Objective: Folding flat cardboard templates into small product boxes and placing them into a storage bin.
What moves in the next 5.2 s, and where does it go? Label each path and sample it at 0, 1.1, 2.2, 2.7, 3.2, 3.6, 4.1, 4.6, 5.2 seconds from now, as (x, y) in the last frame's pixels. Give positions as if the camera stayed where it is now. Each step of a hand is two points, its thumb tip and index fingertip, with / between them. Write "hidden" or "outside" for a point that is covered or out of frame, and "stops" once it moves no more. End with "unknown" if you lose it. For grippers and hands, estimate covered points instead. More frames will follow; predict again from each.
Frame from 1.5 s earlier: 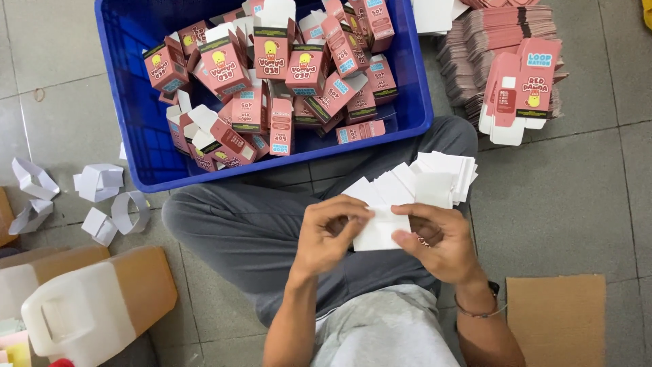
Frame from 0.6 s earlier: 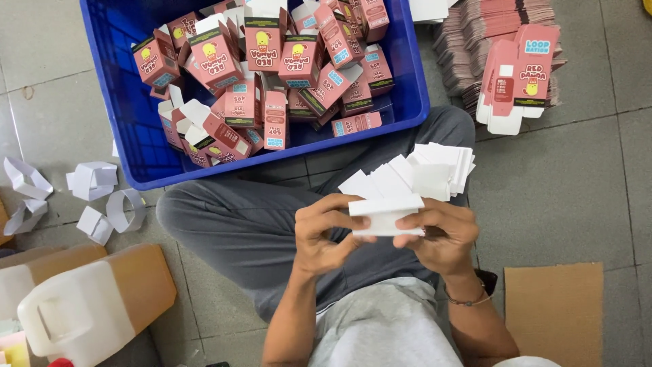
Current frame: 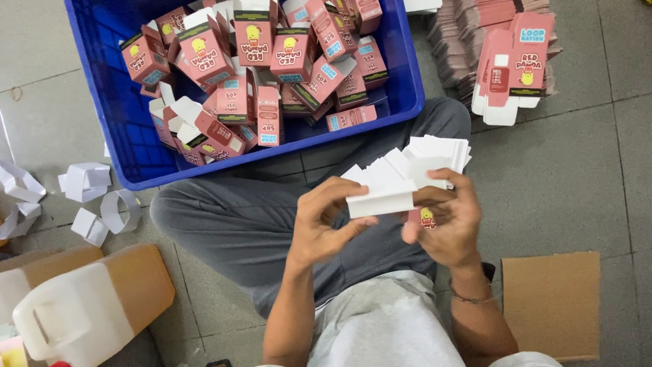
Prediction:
white cardboard insert: (380, 202) (392, 210) hidden (398, 208) hidden hidden hidden hidden hidden
pink Red Panda box: (429, 206) (414, 206) (398, 203) (405, 202) (368, 187) (315, 89) (347, 108) stops
pink Red Panda box: (514, 68) (514, 68) (514, 68) (514, 68) (514, 68) (514, 68) (514, 68) (545, 59) (423, 135)
left hand: (375, 218)/(369, 188) (386, 229)/(402, 180) (392, 254)/(414, 211) (401, 273)/(401, 247) (350, 227)/(339, 177) (307, 120)/(289, 93) (330, 164)/(319, 138) (346, 181)/(336, 156) (408, 204)/(394, 157)
right hand: (398, 232)/(429, 171) (397, 220)/(420, 191) (399, 203)/(415, 178) (382, 210)/(412, 168) (360, 244)/(385, 177) (436, 182)/(466, 162) (488, 86)/(568, 71) (501, 75)/(593, 46) (379, 180)/(467, 136)

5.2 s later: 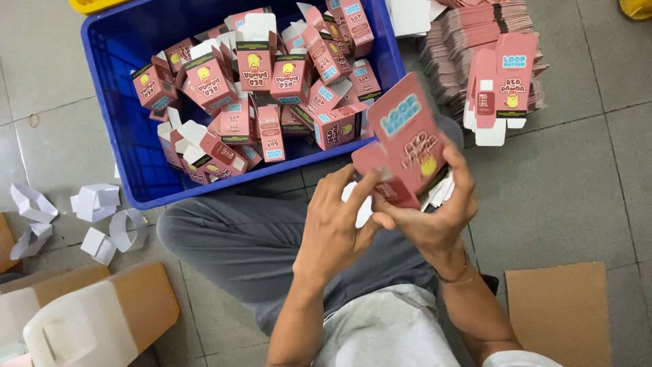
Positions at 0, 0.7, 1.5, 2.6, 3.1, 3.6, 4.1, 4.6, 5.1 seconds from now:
pink Red Panda box: (402, 151) (355, 212) (359, 224) (357, 241) (353, 247) (341, 246) (332, 245) (335, 247) (341, 249)
left hand: (395, 216)/(380, 171) (359, 233)/(330, 180) (348, 227)/(314, 202) (346, 223)/(351, 212) (341, 226)/(352, 214) (329, 226)/(342, 218) (331, 225)/(334, 216) (335, 236)/(337, 220) (332, 232)/(337, 223)
right hand: (368, 193)/(446, 150) (372, 237)/(421, 192) (374, 246)/(379, 222) (370, 248)/(382, 206) (368, 247)/(375, 211) (353, 247)/(359, 212) (345, 246)/(350, 214) (350, 247)/(355, 217) (355, 240)/(358, 214)

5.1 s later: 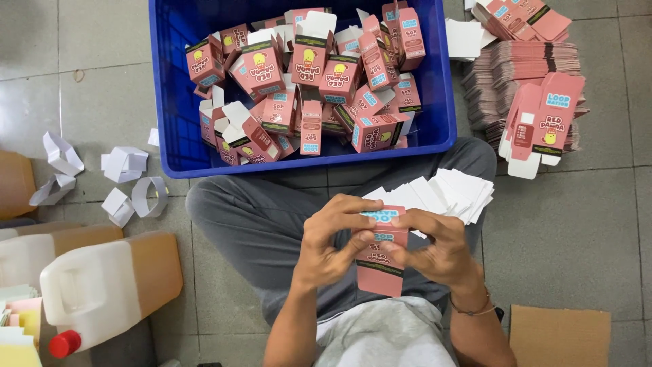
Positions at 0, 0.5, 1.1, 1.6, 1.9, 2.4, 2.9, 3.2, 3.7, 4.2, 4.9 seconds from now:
pink Red Panda box: (381, 248) (388, 246) (401, 233) (411, 225) (459, 217) (450, 239) (455, 213) stops
white cardboard insert: hidden hidden hidden hidden (382, 214) (381, 214) (384, 235) (385, 240) (388, 244) (385, 231) (400, 227)
left hand: (374, 231)/(378, 223) (380, 233)/(381, 219) (376, 238)/(395, 230) (404, 264)/(393, 223) (386, 212)/(379, 192) (368, 205)/(363, 200) (378, 227)/(384, 214) (373, 226)/(378, 215) (370, 233)/(384, 230) (371, 225)/(383, 218) (394, 253)/(392, 226)
right hand: (385, 245)/(393, 219) (395, 237)/(399, 216) (411, 205)/(411, 178) (412, 268)/(417, 211) (457, 226)/(470, 208) (447, 237)/(471, 234) (402, 230)/(404, 219) (403, 230)/(402, 221) (405, 232)/(405, 225) (409, 230)/(409, 209) (423, 257)/(422, 231)

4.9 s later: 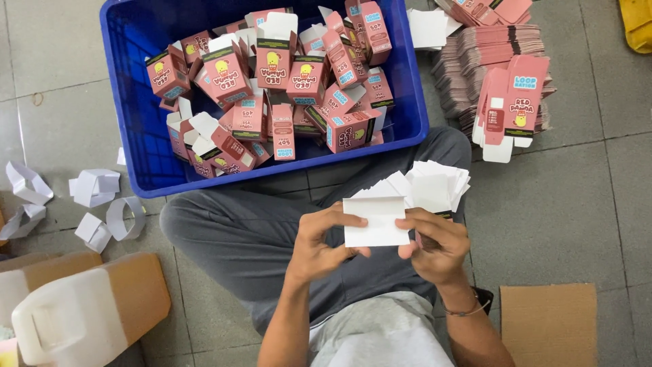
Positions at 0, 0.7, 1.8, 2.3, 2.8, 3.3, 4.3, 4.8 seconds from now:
pink Red Panda box: (432, 206) (430, 219) (434, 221) (411, 222) (402, 217) (401, 223) (405, 219) (405, 233)
white cardboard insert: (376, 222) (377, 229) (406, 220) (401, 225) (408, 220) (406, 224) (404, 223) (401, 239)
left hand: (371, 250)/(367, 223) (378, 235)/(372, 214) (411, 242)/(399, 195) (402, 246)/(401, 209) (418, 238)/(418, 215) (412, 236)/(417, 222) (411, 253)/(416, 231) (382, 258)/(377, 225)
right hand: (401, 251)/(399, 224) (397, 227)/(434, 219) (416, 239)/(448, 212) (390, 238)/(424, 201) (391, 229)/(422, 203) (382, 235)/(411, 203) (379, 238)/(414, 209) (376, 269)/(412, 227)

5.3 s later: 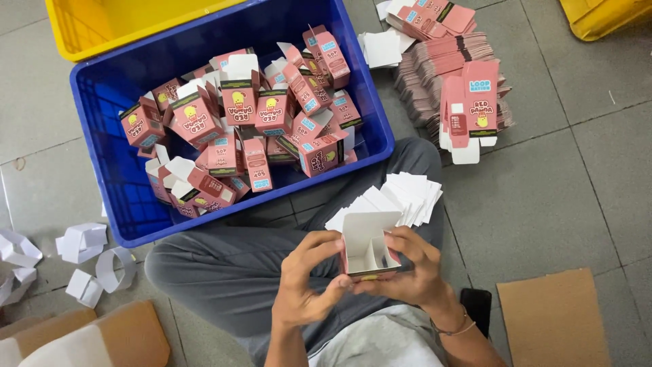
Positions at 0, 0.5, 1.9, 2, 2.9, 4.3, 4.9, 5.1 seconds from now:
pink Red Panda box: (371, 252) (369, 248) (262, 158) stops
pink Red Panda box: (470, 111) (470, 111) (474, 100) (472, 98) (383, 181) (329, 230) (325, 241) (333, 244)
left hand: (349, 280)/(344, 244) (351, 277)/(357, 248) (282, 176)/(274, 172) (287, 186)/(280, 180) (355, 221)/(336, 186) (340, 234)/(329, 204) (328, 230)/(306, 196) (327, 224)/(330, 211)
right hand: (357, 292)/(386, 240) (357, 283)/(381, 238) (452, 110)/(509, 88) (453, 110)/(502, 88) (349, 219)/(417, 169) (357, 238)/(362, 204) (360, 253)/(357, 226) (358, 250)/(361, 216)

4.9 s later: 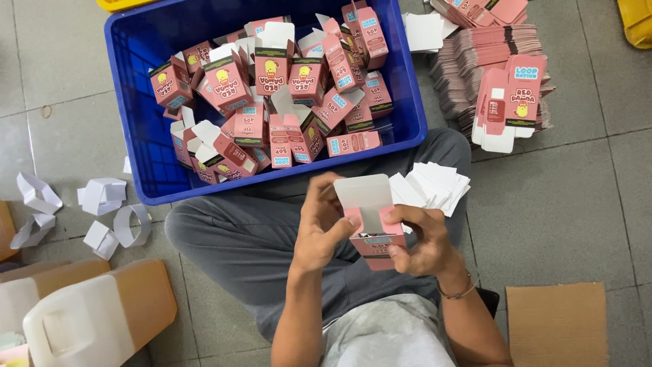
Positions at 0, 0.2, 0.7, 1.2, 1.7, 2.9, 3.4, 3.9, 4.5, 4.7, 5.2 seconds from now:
pink Red Panda box: (375, 229) (378, 233) (380, 234) (372, 240) (368, 237) (374, 239) (378, 242) (374, 240) (399, 227) (413, 236) (430, 263)
left hand: (362, 219)/(343, 182) (360, 213)/(365, 200) (371, 233)/(372, 210) (358, 214)/(367, 202) (363, 212)/(367, 204) (375, 228)/(361, 213) (370, 230)/(359, 226) (370, 230)/(361, 219) (357, 214)/(369, 198) (386, 243)/(403, 227) (426, 272)/(414, 253)
right hand: (388, 246)/(388, 218) (385, 243)/(391, 209) (392, 237)/(410, 200) (376, 247)/(388, 200) (369, 244)/(378, 203) (378, 245)/(390, 214) (378, 242)/(393, 206) (374, 236)/(379, 214) (408, 203)/(402, 180) (416, 212)/(404, 197) (482, 192)/(485, 193)

